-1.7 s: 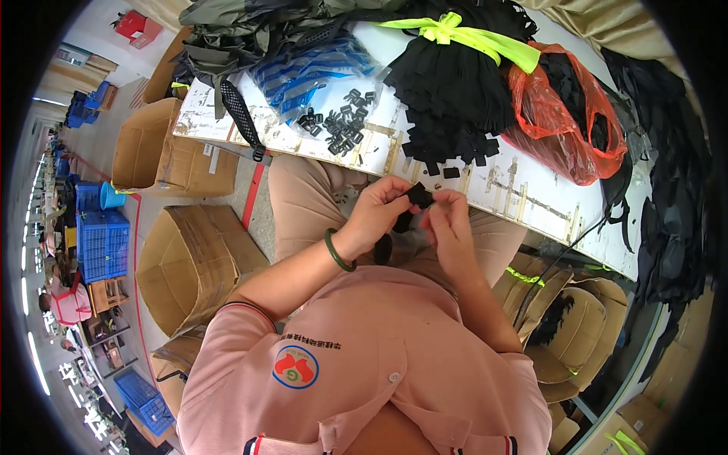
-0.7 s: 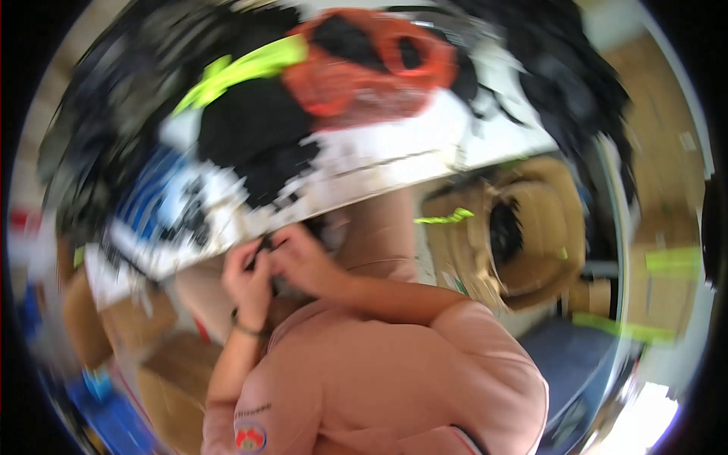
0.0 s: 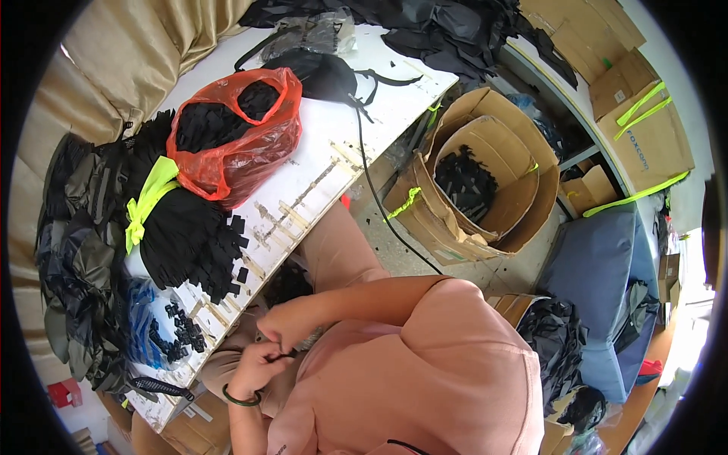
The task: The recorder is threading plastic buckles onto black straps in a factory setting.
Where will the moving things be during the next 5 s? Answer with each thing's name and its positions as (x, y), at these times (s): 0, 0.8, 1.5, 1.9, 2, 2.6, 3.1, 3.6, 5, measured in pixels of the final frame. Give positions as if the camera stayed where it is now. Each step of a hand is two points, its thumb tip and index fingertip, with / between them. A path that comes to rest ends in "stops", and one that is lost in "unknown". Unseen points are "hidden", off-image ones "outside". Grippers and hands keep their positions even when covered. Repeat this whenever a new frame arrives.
black webbing strap: (284, 355) (267, 348) (275, 361) (274, 365) (272, 370) (275, 340) (277, 320) hidden hidden
left hand: (287, 362)/(282, 361) (246, 326)/(247, 322) (249, 337)/(245, 342) (263, 339)/(260, 343) (266, 340)/(264, 343) (297, 321)/(295, 310) (274, 320)/(271, 311) (229, 279)/(236, 271) (279, 327)/(273, 321)
right hand: (288, 349)/(276, 339) (264, 332)/(267, 322) (258, 330)/(261, 320) (262, 337)/(268, 327) (261, 329)/(269, 321) (257, 325)/(261, 318) (216, 240)/(218, 229) (236, 273)/(233, 266) (193, 224)/(195, 223)

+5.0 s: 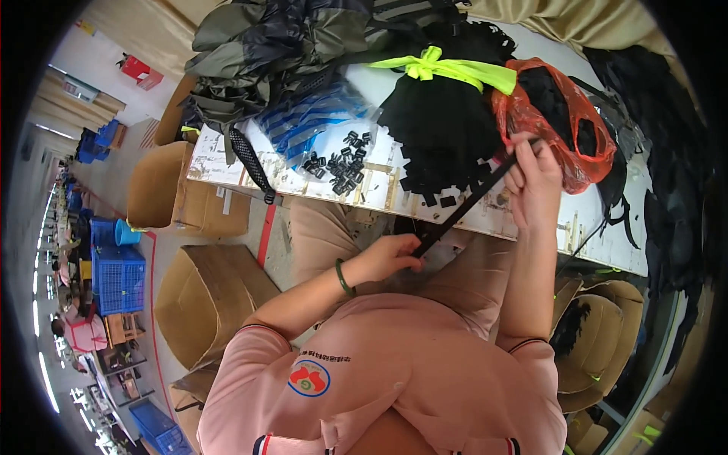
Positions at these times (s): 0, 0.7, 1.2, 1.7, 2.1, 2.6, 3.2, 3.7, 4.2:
black webbing strap: (464, 207) (413, 241) (405, 240) (408, 235) (412, 250) (415, 249) (414, 247) (413, 245) (418, 253)
black plastic buckle: hidden hidden (348, 157) (385, 184) (408, 214) (411, 208) (413, 219) (414, 228) (417, 235)
left hand: (421, 259)/(422, 250) (349, 185)/(342, 181) (348, 160)/(345, 161) (384, 193)/(386, 177) (400, 218)/(406, 207) (404, 222)/(406, 206) (394, 227)/(396, 228) (404, 235)/(403, 227) (409, 244)/(408, 236)
right hand: (512, 149)/(511, 149) (407, 236)/(416, 233) (399, 233)/(409, 231) (404, 220)/(409, 223) (410, 227)/(412, 231) (415, 218)/(414, 220) (461, 311)/(458, 310) (418, 240)/(426, 245) (419, 247)/(426, 252)

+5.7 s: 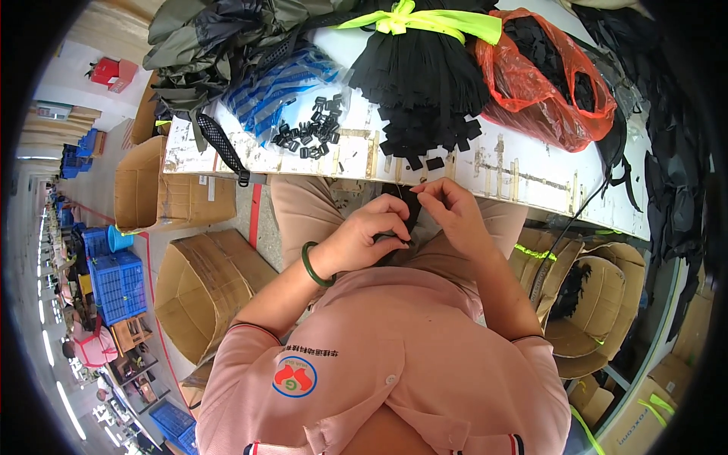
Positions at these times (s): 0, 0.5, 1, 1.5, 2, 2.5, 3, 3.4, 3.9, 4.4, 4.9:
black webbing strap: (403, 218) (407, 241) (379, 245) (362, 260) (363, 266) (364, 266) (381, 237) (392, 209) (375, 194) (374, 230) (382, 222)
small black elastic loop: (435, 163) (435, 163) (435, 164) (442, 174) (409, 212) (407, 201) (405, 190) (407, 193) (380, 189) (391, 193) (405, 183)
left hand: (402, 247)/(405, 239) (404, 257)/(408, 250) (401, 205)/(405, 211) (398, 210)/(402, 215) (402, 220)/(402, 220) (405, 219)/(408, 217) (399, 198)/(401, 191) (401, 200)/(403, 189) (373, 197)/(373, 183) (388, 206)/(391, 203) (409, 200)/(405, 201)
right hand: (425, 198)/(423, 197) (420, 198)/(426, 200) (438, 175)/(438, 166) (443, 181)/(447, 173) (430, 215)/(417, 209) (417, 219)/(408, 212) (412, 212)/(412, 203) (412, 211)/(414, 203) (393, 202)/(395, 196) (411, 193)/(411, 203) (416, 204)/(426, 191)

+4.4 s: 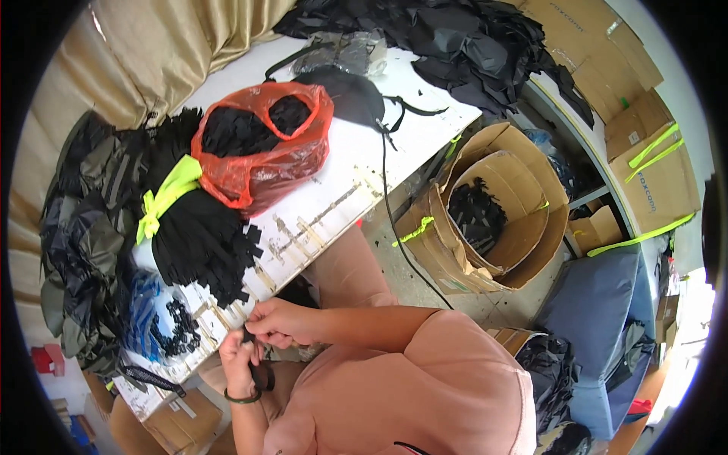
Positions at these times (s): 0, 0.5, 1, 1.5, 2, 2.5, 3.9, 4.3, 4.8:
black webbing strap: (257, 366) (262, 355) (271, 377) (282, 372) (265, 341) (281, 325) hidden hidden hidden
black webbing strap: hidden hidden hidden hidden hidden hidden (237, 296) (258, 289) (260, 324)
small black elastic loop: (248, 333) (255, 317) hidden hidden hidden hidden hidden hidden hidden
left hand: (252, 343)/(253, 340) (262, 326)/(261, 329) (255, 340)/(255, 332) (258, 344)/(253, 342) (273, 342)/(271, 340) (281, 332)/(282, 328) (255, 316)/(250, 305) (279, 343)/(276, 343) (199, 349)/(190, 347)
right hand: (250, 327)/(257, 331) (268, 324)/(267, 308) (266, 340)/(270, 335) (265, 342)/(271, 335) (270, 327)/(277, 319) (276, 298)/(288, 302) (230, 283)/(236, 281) (225, 220)/(220, 223) (259, 324)/(261, 320)

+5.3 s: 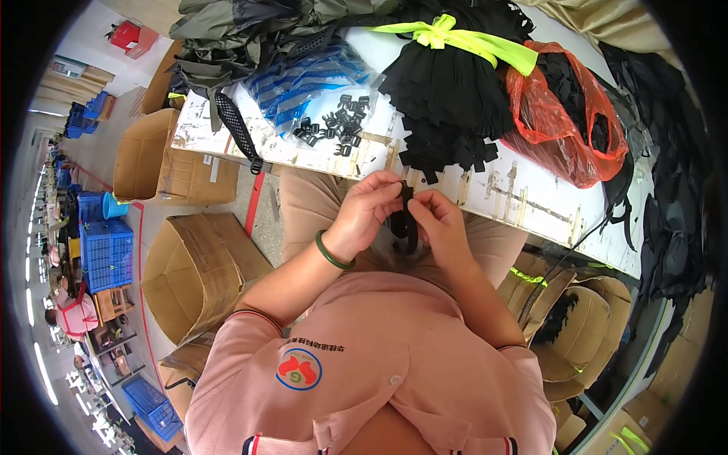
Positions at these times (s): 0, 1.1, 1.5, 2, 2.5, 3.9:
black webbing strap: (409, 222) (418, 222) (421, 238) (426, 263) (416, 230) (419, 222)
black plastic buckle: (406, 192) (408, 215) (410, 215) (414, 215) (416, 228) hidden
left hand: (395, 188)/(401, 175) (399, 202)/(406, 208) (407, 217)/(418, 219) (404, 215)/(411, 217) (409, 228)/(416, 223) (409, 249)/(411, 241)
right hand: (412, 206)/(412, 210) (418, 222)/(421, 215) (422, 239)/(420, 233) (430, 277)/(428, 277) (419, 263)/(415, 261) (436, 208)/(437, 208)

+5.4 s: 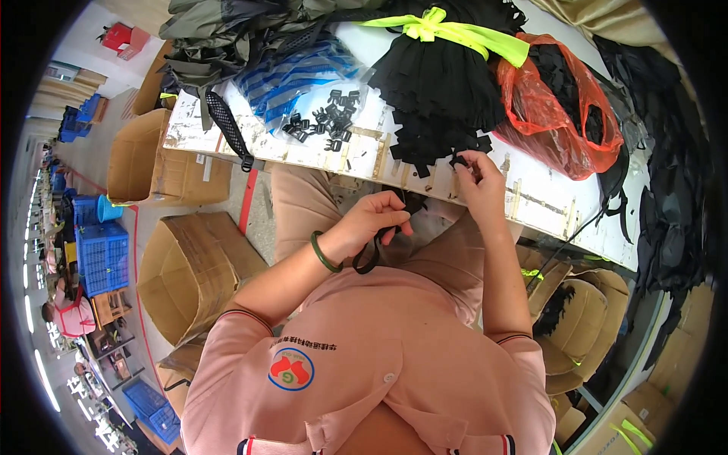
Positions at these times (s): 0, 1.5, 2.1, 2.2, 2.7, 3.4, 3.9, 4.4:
black webbing strap: (371, 248) (388, 228) (393, 215) (394, 216) (401, 223) (389, 236) (388, 233) (439, 219)
small black elastic loop: (458, 160) (405, 192) (409, 198) (408, 198) (417, 206) hidden hidden hidden
left hand: (405, 215)/(402, 216) (400, 198)/(404, 191) (402, 202)/(402, 190) (401, 203)/(401, 192) (408, 222)/(411, 215) (407, 215)/(412, 215) (406, 225)/(406, 220) (415, 236)/(415, 241)
right hand: (459, 168)/(464, 162) (415, 212)/(418, 201) (412, 213)/(416, 203) (411, 213)/(415, 203) (433, 206)/(433, 208) (419, 231)/(422, 226) (420, 223)/(427, 224) (490, 204)/(489, 216)

